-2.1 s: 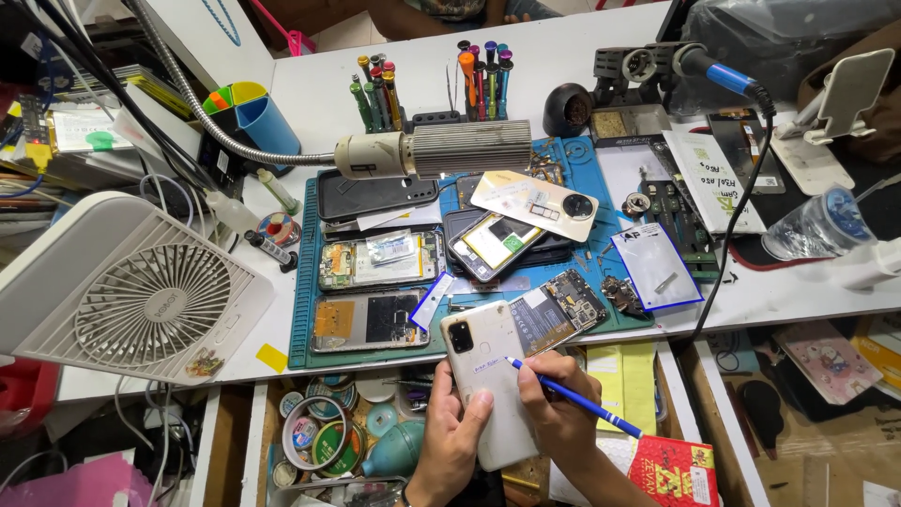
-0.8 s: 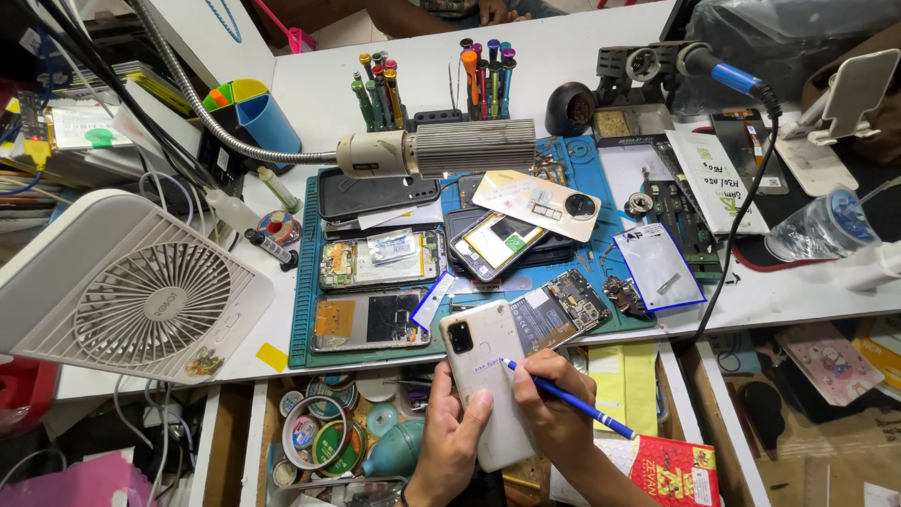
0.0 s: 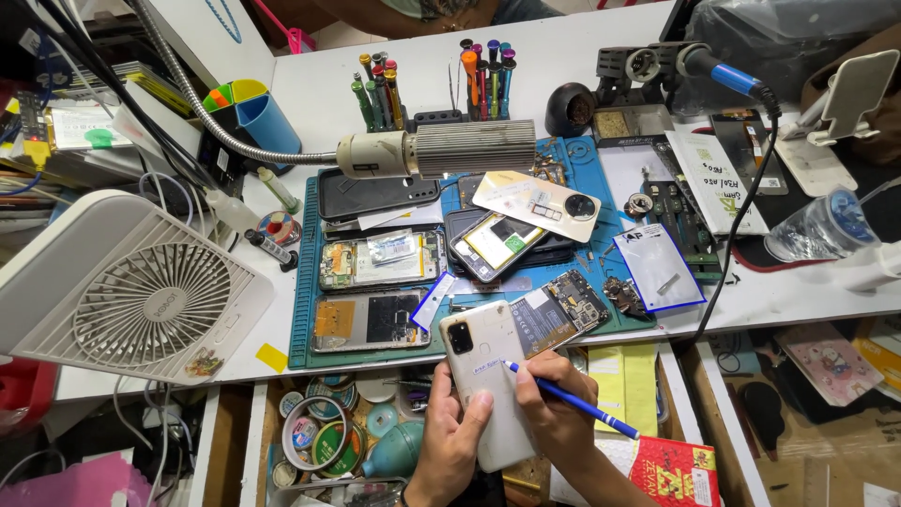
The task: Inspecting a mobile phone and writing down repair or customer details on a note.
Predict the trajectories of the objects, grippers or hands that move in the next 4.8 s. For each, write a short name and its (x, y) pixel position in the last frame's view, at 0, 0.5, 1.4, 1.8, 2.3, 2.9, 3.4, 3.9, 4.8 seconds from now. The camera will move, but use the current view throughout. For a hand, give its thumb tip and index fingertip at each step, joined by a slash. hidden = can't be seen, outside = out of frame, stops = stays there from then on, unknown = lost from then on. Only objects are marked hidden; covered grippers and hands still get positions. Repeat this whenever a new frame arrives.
white smartphone: (490, 384) (489, 385) (490, 384) (489, 384) (489, 385) (489, 386) (495, 388) (489, 382) (460, 388)
blue pen: (572, 399) (572, 399) (573, 398) (573, 399) (579, 401) (587, 400) (577, 387) (581, 387) (799, 410)
left hand: (488, 393)/(477, 360) (487, 392)/(476, 360) (488, 394)/(476, 359) (488, 392)/(476, 359) (489, 393)/(475, 358) (486, 393)/(474, 358) (488, 403)/(478, 360) (477, 399)/(467, 347) (417, 376)/(479, 339)
right hand: (520, 373)/(526, 380) (520, 372)/(526, 380) (521, 374)/(527, 380) (522, 372)/(528, 379) (528, 375)/(535, 381) (543, 370)/(543, 361) (531, 366)/(537, 350) (550, 363)/(540, 351) (784, 406)/(798, 462)

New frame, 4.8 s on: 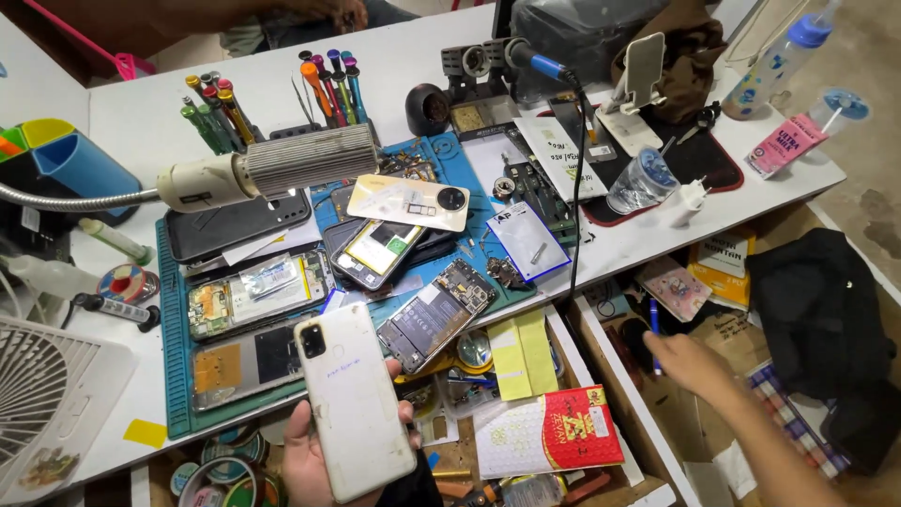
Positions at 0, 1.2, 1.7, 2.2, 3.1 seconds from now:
white smartphone: (353, 401) hidden hidden (314, 390) (318, 407)
blue pen: (655, 335) (626, 336) stops
right hand: (646, 335)/(664, 378) (381, 369)/(357, 357) (392, 356)/(345, 383) (408, 372)/(372, 342) (438, 392)/(413, 348)

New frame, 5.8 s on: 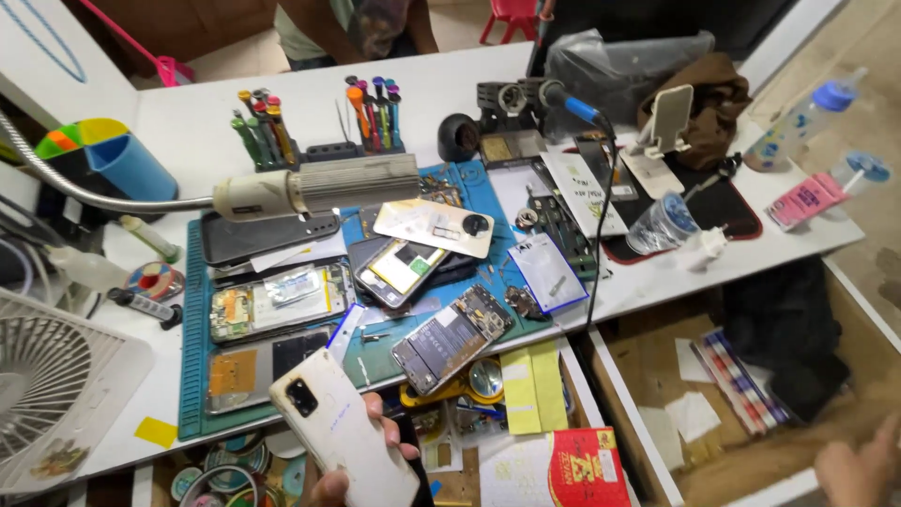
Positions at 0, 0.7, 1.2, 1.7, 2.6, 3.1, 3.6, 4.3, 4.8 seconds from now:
white smartphone: (342, 430) (349, 438) (343, 433) (343, 453) (327, 433) (331, 427) (336, 428) (369, 407) (369, 406)
wooden drawer with white front: (739, 387) (723, 343) (716, 305) (657, 322) (669, 337) (677, 349) stops
left hand: (340, 468)/(355, 396) (351, 467)/(343, 379) (342, 467)/(343, 382) (337, 472)/(369, 407) (272, 440)/(373, 379) (278, 432)/(390, 385) (296, 440)/(391, 391) (321, 411)/(405, 384) (322, 410)/(406, 384)
right hand: (841, 453)/(899, 414) (781, 352)/(833, 313) (677, 296)/(738, 265) (644, 281)/(686, 245) (631, 341)/(634, 355) (702, 349)/(698, 338) (418, 427)/(409, 362) (443, 415)/(411, 375) (440, 416)/(411, 376)

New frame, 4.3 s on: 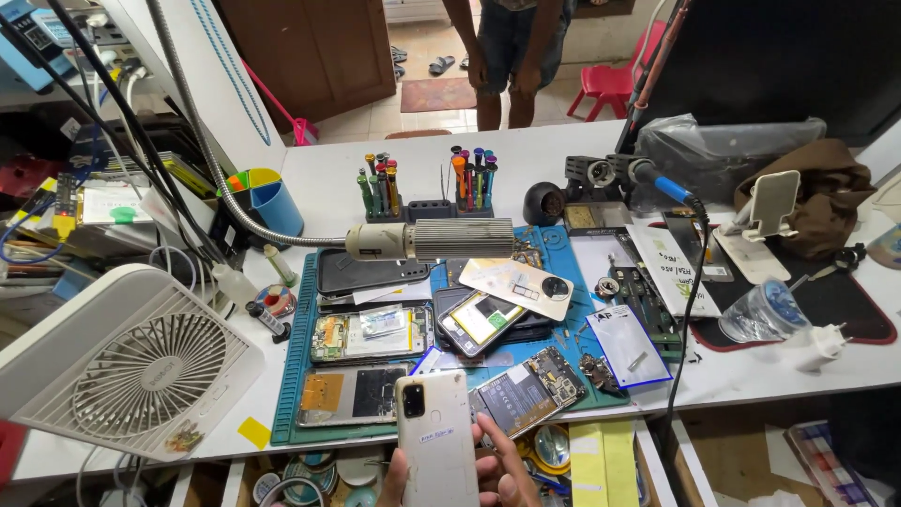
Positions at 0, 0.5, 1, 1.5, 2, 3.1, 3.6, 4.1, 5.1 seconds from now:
white smartphone: (438, 449) (438, 448) (438, 449) (439, 449) (437, 451) (435, 454) (434, 453) (437, 451) (468, 451)
left hand: (395, 442)/(473, 434) (396, 441)/(474, 434) (396, 441)/(475, 434) (396, 440)/(475, 433) (398, 442)/(478, 433) (391, 443)/(478, 439) (391, 441)/(479, 438) (395, 442)/(477, 439) (447, 476)/(416, 407)
right hand: (509, 472)/(479, 426) (506, 472)/(478, 427) (508, 471)/(479, 427) (508, 471)/(479, 427) (493, 471)/(512, 409) (511, 468)/(483, 429) (512, 468)/(483, 430) (509, 463)/(487, 418) (484, 484)/(474, 448)

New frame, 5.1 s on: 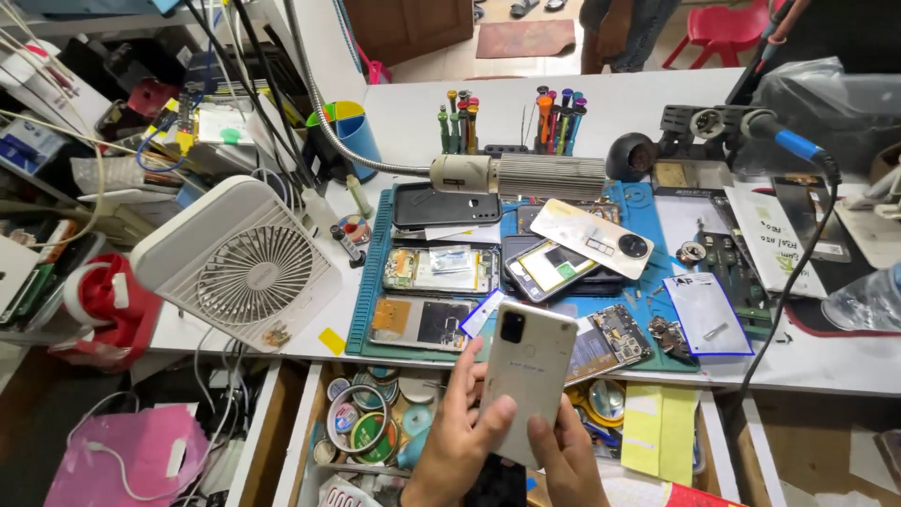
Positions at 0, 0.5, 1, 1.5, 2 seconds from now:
white smartphone: (525, 383) (507, 353) (460, 207) (460, 212) (465, 205)
left hand: (506, 397)/(478, 338) (498, 416)/(482, 319) (444, 227)/(461, 158) (442, 235)/(420, 224) (466, 277)/(465, 212)
right hand: (535, 417)/(528, 386) (479, 468)/(482, 408) (490, 448)/(475, 437) stops

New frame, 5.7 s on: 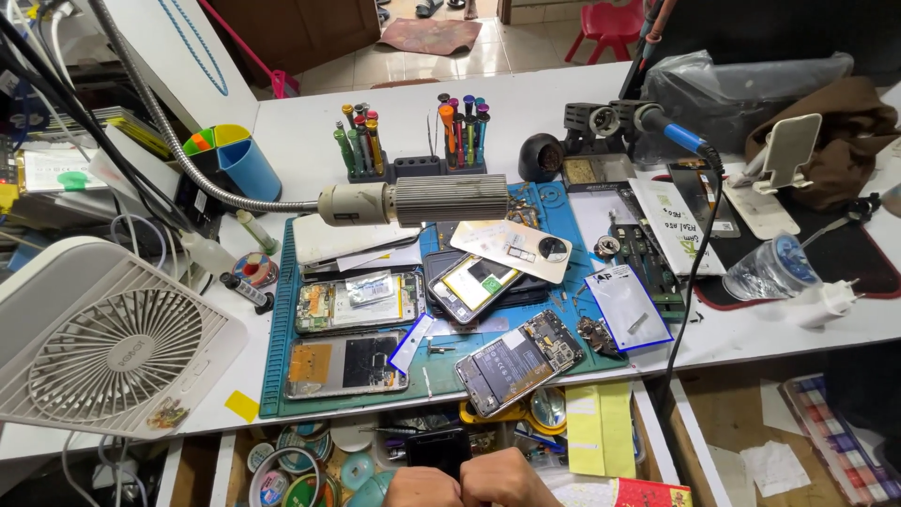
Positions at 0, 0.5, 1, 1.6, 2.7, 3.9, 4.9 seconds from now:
black smartphone: (438, 451) (438, 451) (438, 451) (438, 451) (438, 451) (438, 451) (431, 468)
left hand: (464, 501)/outside (453, 475)/(456, 492) (422, 487)/outside (405, 476)/(455, 449) outside/(284, 490) (441, 468)/(425, 412) (472, 466)/(396, 368)
right hand: (456, 490)/outside (449, 490)/(494, 502) (451, 503)/outside outside unknown

